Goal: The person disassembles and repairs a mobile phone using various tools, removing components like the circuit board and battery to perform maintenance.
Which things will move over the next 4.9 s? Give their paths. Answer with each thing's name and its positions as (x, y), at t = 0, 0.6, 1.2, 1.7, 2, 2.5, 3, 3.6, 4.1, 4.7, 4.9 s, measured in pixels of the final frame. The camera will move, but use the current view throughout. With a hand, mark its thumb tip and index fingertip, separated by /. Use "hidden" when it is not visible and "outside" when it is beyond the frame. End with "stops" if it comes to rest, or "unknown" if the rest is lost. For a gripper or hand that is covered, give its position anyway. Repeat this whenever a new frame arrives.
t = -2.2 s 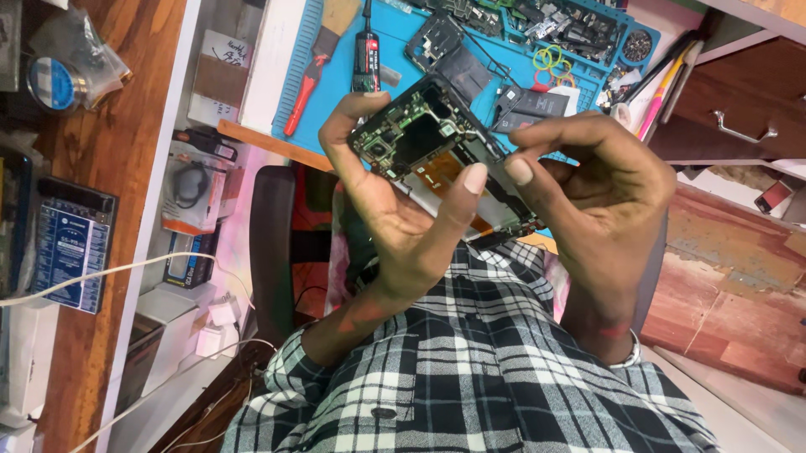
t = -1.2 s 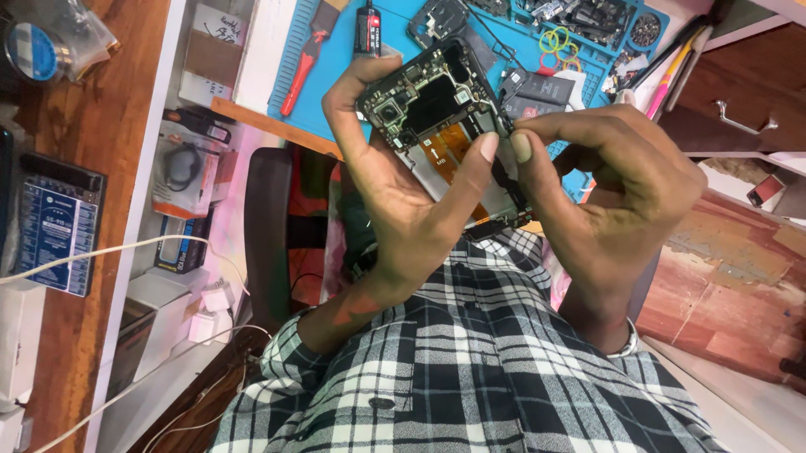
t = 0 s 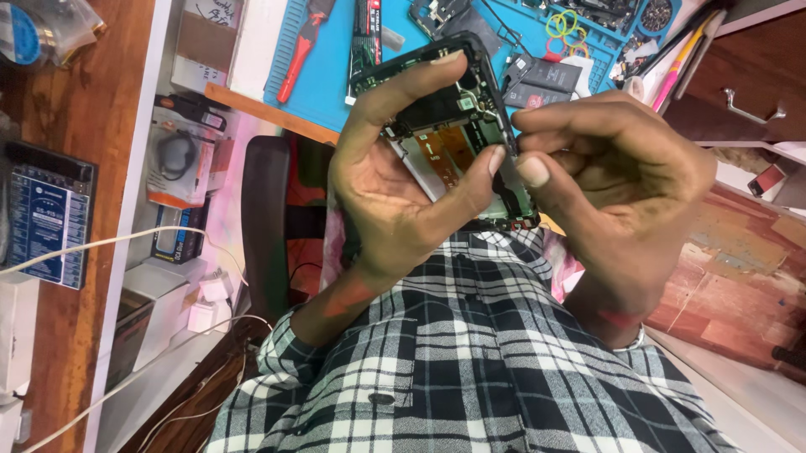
opened smartphone with exposed circuit board: (451, 135) (457, 145) (465, 156) (459, 157) (459, 154) (453, 148) (450, 145) (449, 151) (444, 154) (444, 158) (447, 162)
left hand: (492, 158)/(440, 64) (495, 172)/(449, 99) (504, 182)/(466, 100) (483, 146)/(422, 96) (474, 144)/(420, 85) (488, 146)/(431, 103) (470, 135)/(421, 103) (472, 145)/(428, 102) (470, 151)/(428, 119) (474, 157)/(438, 128) (480, 160)/(448, 128)
right hand: (527, 149)/(541, 113) (533, 165)/(528, 125) (530, 183)/(524, 149) (488, 169)/(490, 119) (498, 172)/(493, 117) (496, 169)/(500, 121) (494, 167)/(496, 120) (502, 177)/(500, 133) (508, 167)/(500, 140) (500, 157)/(500, 146) (504, 163)/(507, 158)

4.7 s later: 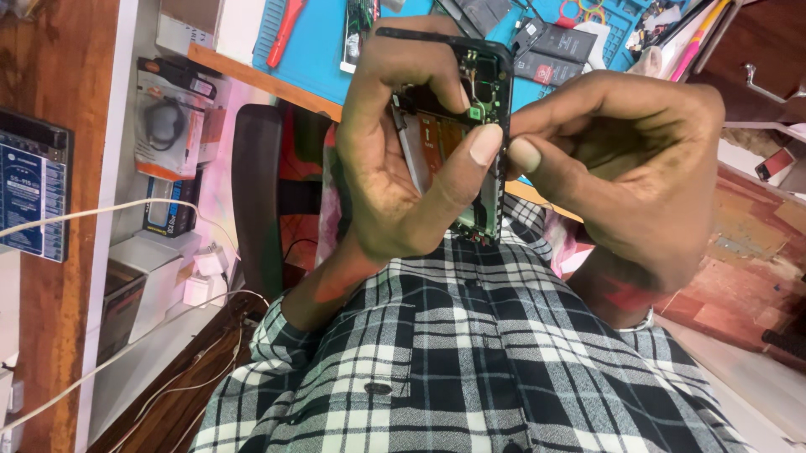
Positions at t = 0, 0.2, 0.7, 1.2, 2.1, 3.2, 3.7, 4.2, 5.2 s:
opened smartphone with exposed circuit board: (453, 138) (456, 143) (456, 140) (454, 142) (478, 155) (477, 146) (467, 151) (460, 152) (453, 156)
left hand: (487, 138)/(449, 104) (494, 142)/(460, 104) (488, 131)/(451, 103) (489, 136)/(451, 108) (487, 142)/(449, 99) (496, 131)/(474, 82) (502, 136)/(487, 64) (494, 144)/(488, 60) (489, 151)/(470, 83)
right hand: (515, 139)/(517, 126) (519, 145)/(523, 139) (521, 142)/(522, 130) (513, 142)/(518, 133) (543, 172)/(538, 143) (558, 157)/(547, 129) (557, 154)/(547, 142) (548, 143)/(543, 139) (544, 161)/(536, 155)

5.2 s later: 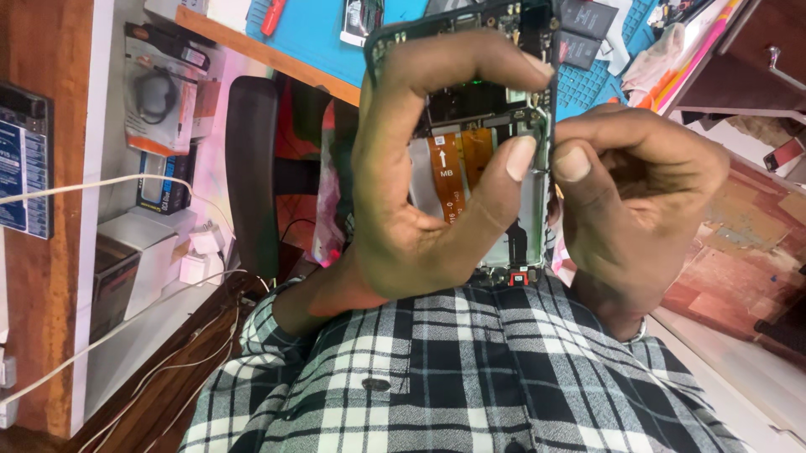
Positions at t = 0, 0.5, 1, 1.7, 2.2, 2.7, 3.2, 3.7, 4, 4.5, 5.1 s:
opened smartphone with exposed circuit board: (474, 141) (479, 133) (478, 118) (469, 119) (478, 123) (489, 136) (492, 147) (485, 135) (482, 138) (476, 143) (469, 138)
left hand: (517, 138)/(503, 59) (517, 132)/(502, 37) (517, 93)/(480, 50) (515, 111)/(451, 46) (526, 149)/(473, 64) (530, 170)/(481, 77) (527, 183)/(479, 95) (520, 181)/(480, 71) (515, 177)/(477, 80) (514, 177)/(474, 84) (498, 173)/(464, 83)
right hand: (571, 151)/(560, 143) (560, 159)/(555, 136) (546, 106)/(549, 102) (555, 124)/(543, 97) (556, 156)/(554, 137) (564, 169)/(563, 155) (569, 169)/(568, 175) (559, 168)/(552, 149) (550, 174)/(548, 154) (535, 176)/(541, 158) (534, 179)/(536, 149)

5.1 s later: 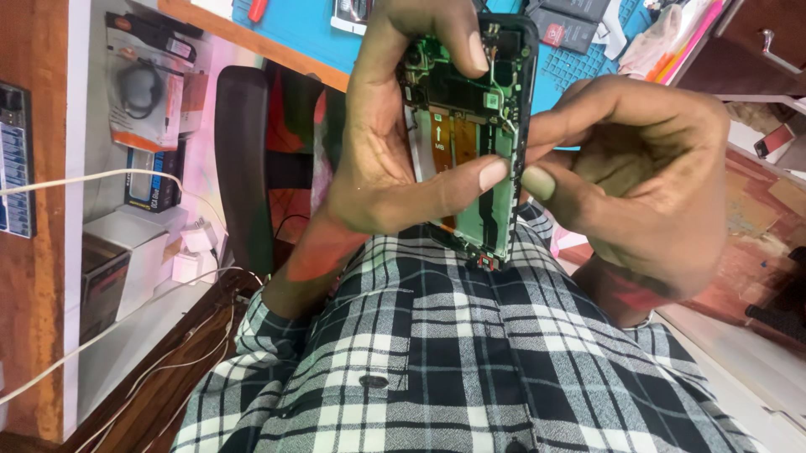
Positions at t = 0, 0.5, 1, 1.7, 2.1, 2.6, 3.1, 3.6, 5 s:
opened smartphone with exposed circuit board: (467, 135) (467, 140) (472, 142) (476, 149) (475, 148) (471, 144) (461, 146) (459, 143) (466, 123)
left hand: (498, 170)/(462, 77) (494, 176)/(461, 68) (502, 173)/(471, 84) (502, 181)/(477, 95) (501, 183)/(477, 99) (500, 184)/(478, 96) (491, 171)/(468, 78) (489, 172)/(467, 80) (483, 91)/(487, 29)
right hand: (534, 176)/(536, 144) (533, 173)/(530, 149) (532, 173)/(534, 146) (542, 182)/(545, 161) (541, 179)/(539, 159) (532, 175)/(536, 160) (545, 157)/(543, 138) (524, 147)/(533, 148) (510, 114)/(515, 78)

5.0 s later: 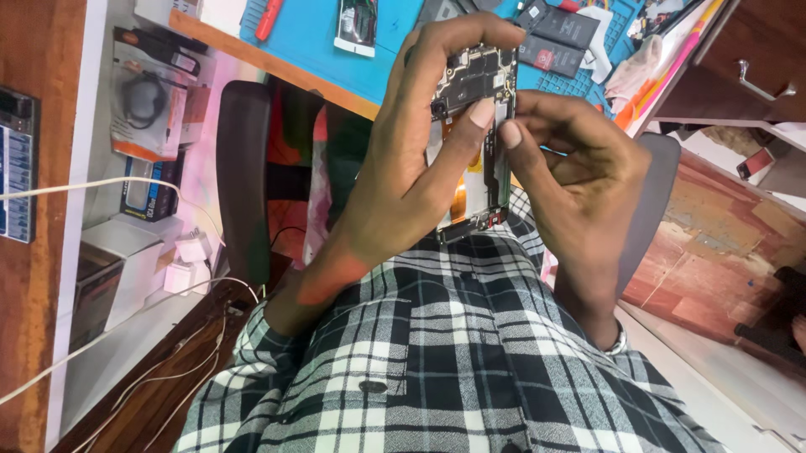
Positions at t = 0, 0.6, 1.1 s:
opened smartphone with exposed circuit board: (469, 138) (413, 106) (403, 107)
black phone battery with red label: (549, 55) (549, 55) (569, 47)
left hand: (486, 110)/(490, 55) (431, 92)/(384, 4) (432, 95)/outside
right hand: (510, 132)/(514, 99) (541, 39)/outside (561, 42)/(595, 21)

